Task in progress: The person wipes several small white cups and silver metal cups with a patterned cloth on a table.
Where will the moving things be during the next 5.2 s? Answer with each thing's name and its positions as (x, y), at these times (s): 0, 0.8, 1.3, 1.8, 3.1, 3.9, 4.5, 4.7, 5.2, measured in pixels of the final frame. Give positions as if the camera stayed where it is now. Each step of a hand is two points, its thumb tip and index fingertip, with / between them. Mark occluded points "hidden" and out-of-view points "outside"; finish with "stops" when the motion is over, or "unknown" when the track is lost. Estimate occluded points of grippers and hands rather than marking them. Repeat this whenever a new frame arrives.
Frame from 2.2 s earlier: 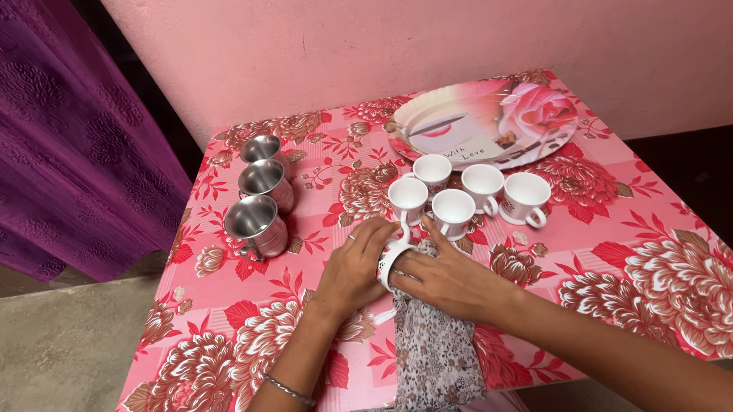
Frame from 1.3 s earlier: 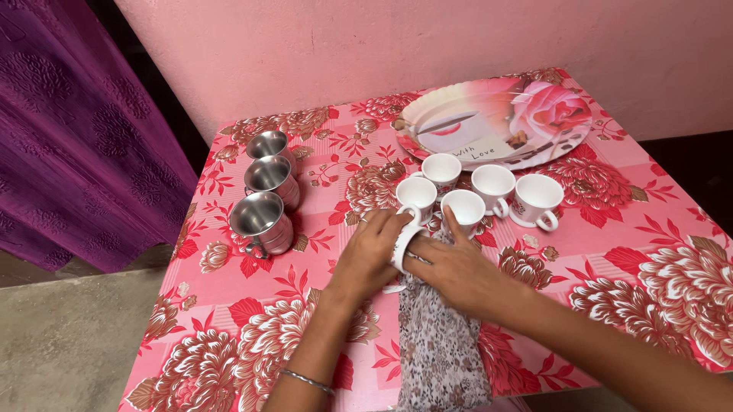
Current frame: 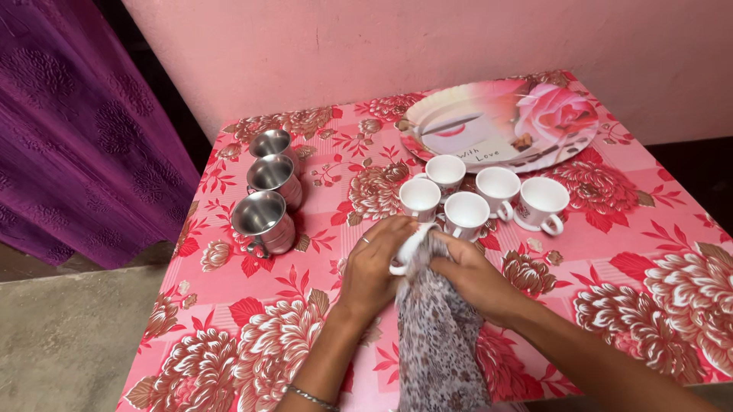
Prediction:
small white floral cup: (411, 247) (381, 253) (392, 239) (390, 247) (409, 257) (407, 267) (414, 234) (405, 255) (402, 271)
grey floral patterned cloth: (438, 326) (444, 345) (439, 334) (440, 350) (443, 349) (438, 346) (432, 338) (440, 345) (439, 350)
left hand: (408, 262)/(417, 226) (410, 265)/(388, 228) (408, 264)/(379, 228) (405, 264)/(387, 224) (404, 287)/(417, 231) (407, 262)/(429, 237) (407, 253)/(408, 229) (404, 271)/(410, 200) (393, 329)/(423, 244)
right hand: (428, 264)/(410, 239) (409, 289)/(389, 242) (436, 291)/(413, 283) (409, 280)/(407, 258) (436, 288)/(415, 279) (432, 292)/(409, 277) (441, 288)/(421, 264) (446, 282)/(422, 275) (430, 299)/(417, 288)

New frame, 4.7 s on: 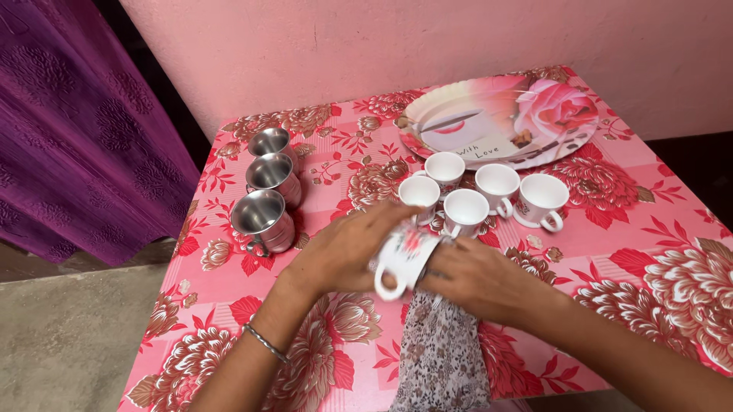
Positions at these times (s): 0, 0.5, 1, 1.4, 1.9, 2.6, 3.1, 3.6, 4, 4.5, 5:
small white floral cup: (404, 256) (401, 273) (395, 227) (399, 225) (404, 222) (388, 223) (423, 241) (438, 271) (366, 201) (385, 167) (389, 166)
grey floral patterned cloth: (441, 347) (440, 353) (460, 301) (441, 324) (443, 332) (452, 328) (445, 324) (451, 357) (484, 332) (473, 309) (482, 311)
left hand: (404, 273)/(408, 201) (393, 331)/(423, 245) (425, 267)/(396, 202) (425, 260)/(416, 230) (411, 244)/(390, 191) (356, 206)/(391, 200) (384, 221)/(417, 213) (469, 298)/(418, 258) (385, 211)/(355, 200) (403, 171)/(378, 154) (378, 174)/(357, 145)
right hand: (446, 284)/(422, 277) (431, 301)/(417, 290) (485, 244)/(457, 229) (406, 233)/(413, 189) (449, 293)/(427, 279) (468, 287)/(453, 269) (453, 223)/(444, 209) (443, 271)/(423, 269) (470, 312)/(450, 306) (487, 319)/(463, 295) (499, 319)/(473, 291)

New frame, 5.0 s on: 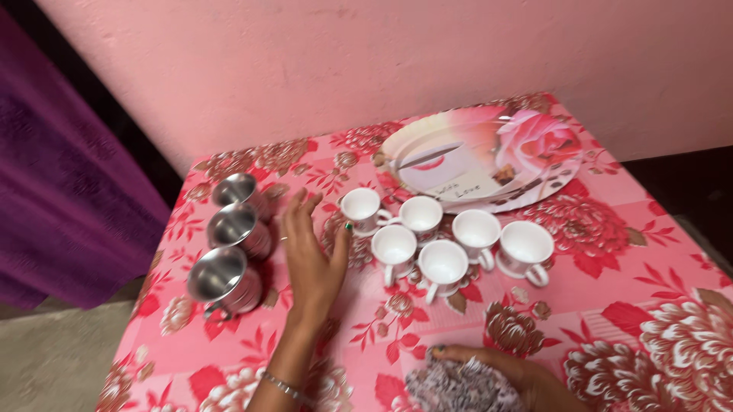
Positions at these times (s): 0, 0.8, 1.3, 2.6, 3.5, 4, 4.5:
grey floral patterned cloth: (460, 387) (470, 405) outside outside outside outside outside
silver metal cup: (226, 282) (226, 285) (352, 324) (368, 310) (340, 314) hidden hidden
left hand: (341, 228)/(315, 198) (234, 303)/(226, 301) (326, 297)/(336, 321) (321, 290)/(332, 325) (307, 298)/(331, 323) (300, 295)/(324, 325) (291, 293)/(311, 323)
right hand: (480, 399)/(450, 360) (446, 346)/(428, 364) outside/(454, 375) (438, 359)/(423, 305) (351, 332)/(334, 296) (333, 351)/(322, 305) (331, 343)/(327, 304)

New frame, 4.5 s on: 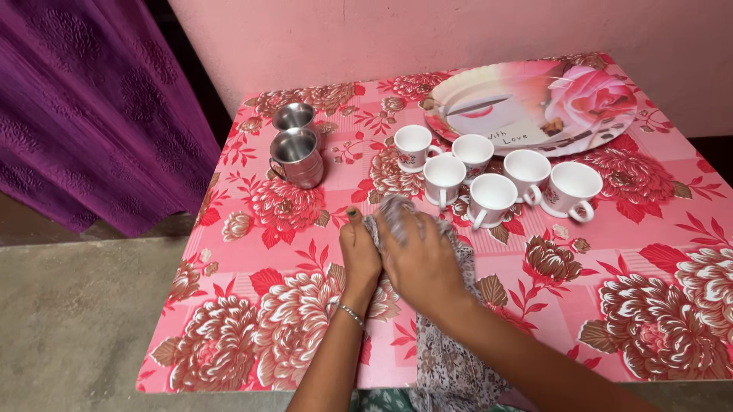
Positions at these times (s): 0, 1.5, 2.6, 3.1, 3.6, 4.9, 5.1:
grey floral patterned cloth: (449, 343) (441, 322) (435, 332) (446, 306) (433, 306) (470, 336) (440, 329)
silver metal cup: hidden (385, 238) hidden (401, 240) (381, 240) (401, 241) (397, 244)
left hand: (352, 208)/(364, 240) (336, 215)/(359, 242) (332, 222)/(355, 224) (361, 215)/(372, 243) (333, 210)/(381, 210) (345, 219)/(376, 241) (352, 214)/(371, 243)
right hand: (391, 247)/(390, 214) (394, 228)/(403, 218) (382, 252)/(382, 193) (413, 211)/(405, 230) (390, 236)/(405, 197) (443, 274)/(463, 259) (393, 255)/(392, 228)

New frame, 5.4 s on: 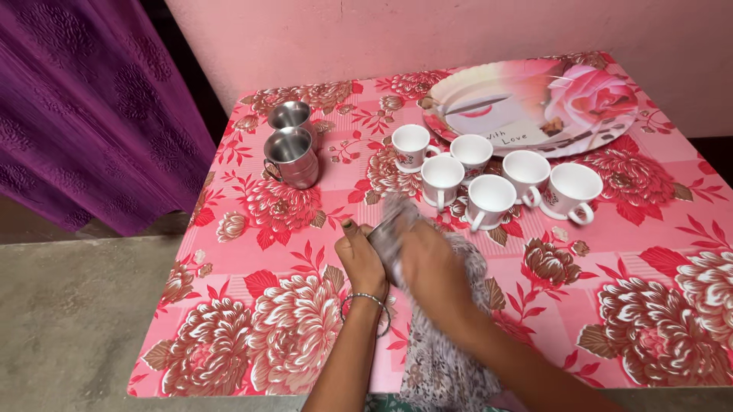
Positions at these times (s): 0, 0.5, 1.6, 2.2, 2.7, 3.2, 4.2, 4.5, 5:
grey floral patterned cloth: (439, 343) (436, 324) (429, 314) (439, 334) (437, 333) (435, 321) (472, 319) (450, 339) (450, 340)
silver metal cup: (387, 252) (390, 253) (383, 255) (377, 244) (396, 269) (393, 248) (432, 237) hidden hidden
left hand: (345, 217)/(370, 252) (349, 219)/(376, 248) (332, 221)/(365, 249) (318, 225)/(359, 231) (334, 224)/(361, 255) (327, 223)/(366, 232) (384, 199)/(412, 210) (412, 201)/(407, 214) (375, 193)/(390, 224)
right hand: (408, 249)/(407, 244) (407, 219)/(411, 196) (401, 216)/(394, 231) (452, 262)/(446, 245) (420, 240)/(411, 248) (434, 231)/(419, 240) (468, 207)/(479, 208) (423, 230)/(435, 212) (417, 241)/(432, 208)

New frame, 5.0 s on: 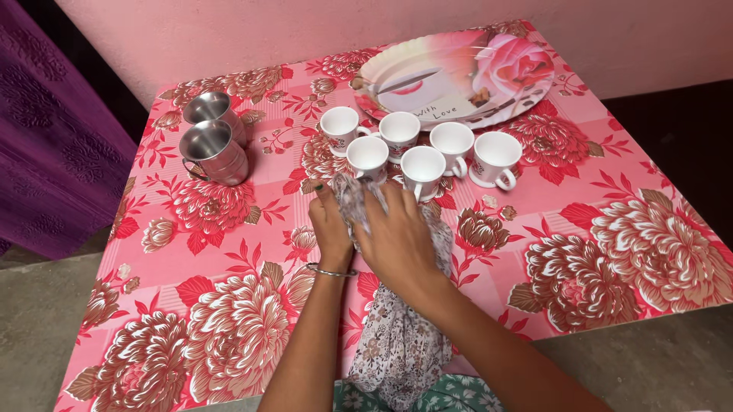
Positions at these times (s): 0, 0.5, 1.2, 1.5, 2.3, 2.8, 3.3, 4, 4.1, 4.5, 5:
grey floral patterned cloth: (397, 320) (401, 317) (395, 299) (408, 291) (406, 260) (402, 255) (420, 256) (417, 273) (424, 260) (407, 270) (423, 293)
silver metal cup: hidden hidden hidden (369, 246) (366, 203) (366, 205) (383, 204) (385, 188) (366, 184) (356, 235) hidden
left hand: (316, 182)/(337, 212) (319, 185)/(341, 213) (323, 189)/(346, 214) (324, 189)/(341, 218) (300, 183)/(348, 182) (318, 162)/(360, 168) (361, 193)/(369, 167) (397, 233)/(366, 151) (381, 218)/(336, 147) (382, 234)/(374, 193) (393, 229)/(352, 180)
right hand: (359, 227)/(370, 192) (365, 243)/(361, 199) (351, 204)/(366, 195) (361, 194)/(366, 170) (399, 190)/(378, 205) (401, 176)/(402, 147) (413, 156)/(385, 170) (415, 196)/(393, 200) (424, 201)/(412, 187) (380, 210)/(376, 189) (340, 274)/(373, 227)

